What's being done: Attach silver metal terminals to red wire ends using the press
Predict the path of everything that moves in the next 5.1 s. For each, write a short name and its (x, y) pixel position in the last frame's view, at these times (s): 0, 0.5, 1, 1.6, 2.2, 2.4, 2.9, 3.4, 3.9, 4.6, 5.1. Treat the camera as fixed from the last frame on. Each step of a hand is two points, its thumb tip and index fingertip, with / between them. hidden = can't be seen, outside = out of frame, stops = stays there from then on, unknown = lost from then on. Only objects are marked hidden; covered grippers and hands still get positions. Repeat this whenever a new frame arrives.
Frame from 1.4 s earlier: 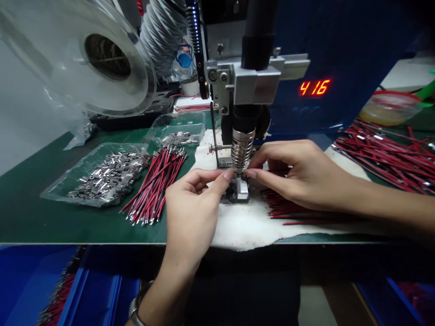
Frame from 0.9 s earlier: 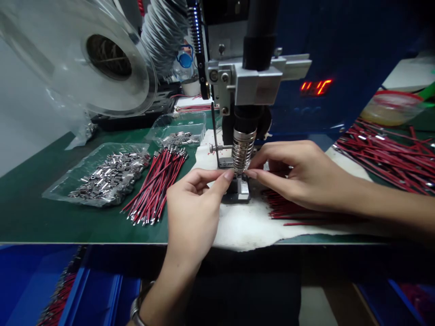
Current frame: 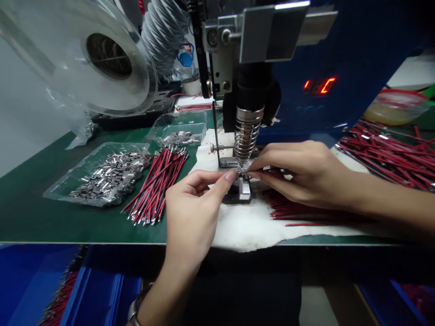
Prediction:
red wire: (253, 173) (255, 174) (255, 173) (255, 174) (256, 174) (256, 174) (262, 173) (277, 201) (160, 154) (164, 167) hidden
silver metal terminal: (240, 173) (237, 175) (236, 175) (236, 176) (236, 176) (236, 176) (240, 175) (261, 192) (167, 135) hidden hidden
left hand: (236, 169)/(231, 179) (231, 171)/(231, 177) (233, 172)/(232, 177) (232, 172)/(232, 178) (231, 171)/(232, 178) (231, 172)/(232, 180) (216, 169)/(214, 174) (304, 214)/(305, 233) (158, 167)/(156, 180) (164, 174)/(148, 187) (176, 181)/(153, 198)
right hand: (256, 175)/(250, 180) (258, 175)/(250, 181) (256, 174)/(251, 180) (257, 175)/(252, 181) (256, 175)/(252, 180) (256, 175)/(254, 181) (260, 176)/(257, 181) (272, 203)/(292, 215) (277, 170)/(320, 175) (266, 190)/(283, 191) (270, 195)/(285, 196)

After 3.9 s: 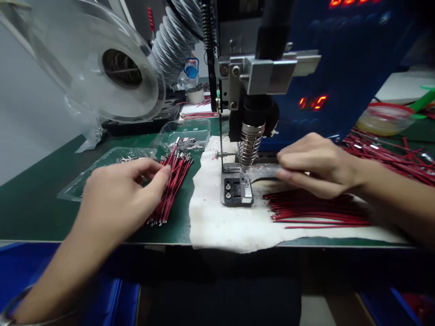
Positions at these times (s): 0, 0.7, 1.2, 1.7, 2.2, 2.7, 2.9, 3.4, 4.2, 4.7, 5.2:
red wire: (169, 159) (171, 171) hidden hidden hidden hidden hidden hidden hidden hidden hidden
silver metal terminal: hidden hidden hidden hidden hidden hidden (126, 163) (220, 167) (236, 174) (239, 178) (241, 178)
left hand: (168, 171)/(165, 183) (171, 178)/(156, 190) (182, 185)/(161, 200) (142, 161)/(124, 176) (143, 171)/(129, 184) (135, 156)/(124, 179) (129, 152)/(119, 162) (223, 165)/(220, 168) (237, 170)/(235, 173) (242, 170)/(234, 179) (242, 169)/(236, 179)
right hand: (276, 176)/(315, 181) (266, 194)/(282, 195) (270, 199)/(284, 200) (277, 195)/(284, 197) (274, 197)/(277, 199) (272, 196)/(277, 199) (269, 195)/(274, 200) (258, 181)/(265, 184) (254, 183)/(246, 185) (252, 182)/(252, 184) (253, 182)/(252, 185)

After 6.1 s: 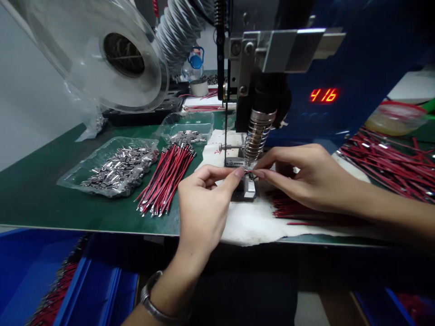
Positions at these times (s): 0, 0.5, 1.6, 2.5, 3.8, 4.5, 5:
red wire: (254, 173) (254, 172) (256, 172) (256, 171) (257, 172) (268, 174) (264, 172)

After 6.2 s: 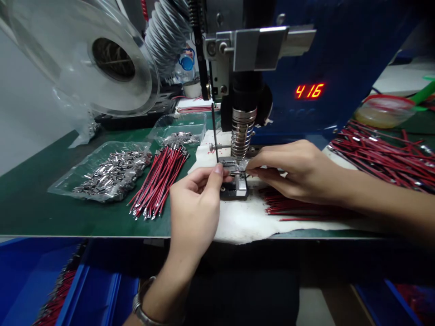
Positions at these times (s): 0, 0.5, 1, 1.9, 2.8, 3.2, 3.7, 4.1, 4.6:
red wire: (253, 171) (253, 171) (253, 171) (257, 171) (276, 197) (209, 193) (162, 160) hidden hidden
silver metal terminal: (232, 172) (232, 172) (232, 172) (233, 172) (264, 185) (190, 127) hidden hidden hidden
left hand: (226, 164)/(231, 175) (226, 165)/(231, 177) (225, 164)/(230, 175) (223, 165)/(229, 179) (283, 223)/(287, 244) (216, 185)/(218, 186) (161, 164)/(156, 181) (157, 151)/(146, 171) (146, 156)/(133, 174)
right hand: (256, 172)/(250, 176) (257, 173)/(250, 176) (256, 172)/(250, 177) (254, 174)/(249, 176) (272, 205)/(290, 215) (271, 179)/(290, 183) (269, 194)/(271, 191) (270, 187)/(270, 193) (261, 175)/(264, 181)

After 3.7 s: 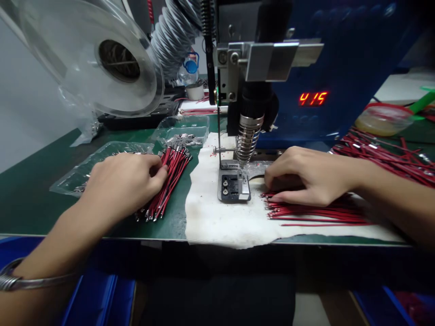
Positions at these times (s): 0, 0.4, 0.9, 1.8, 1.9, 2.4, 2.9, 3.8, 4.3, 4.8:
silver metal terminal: hidden hidden (135, 167) (224, 158) (227, 163) (237, 170) (240, 173) stops
left hand: (165, 165)/(159, 182) (161, 152)/(149, 172) (150, 157)/(136, 175) (224, 154)/(222, 156) (228, 158)/(226, 161) (238, 167)/(237, 170) (240, 168)/(239, 170) (239, 167)/(232, 173) (240, 169)/(233, 177) (241, 168)/(232, 177)
right hand: (272, 198)/(273, 196) (272, 191)/(272, 197) (264, 179)/(266, 186) (254, 175)/(256, 180) (251, 177)/(253, 182) (254, 177)/(248, 177) (254, 175)/(251, 176) (252, 176)/(252, 177) stops

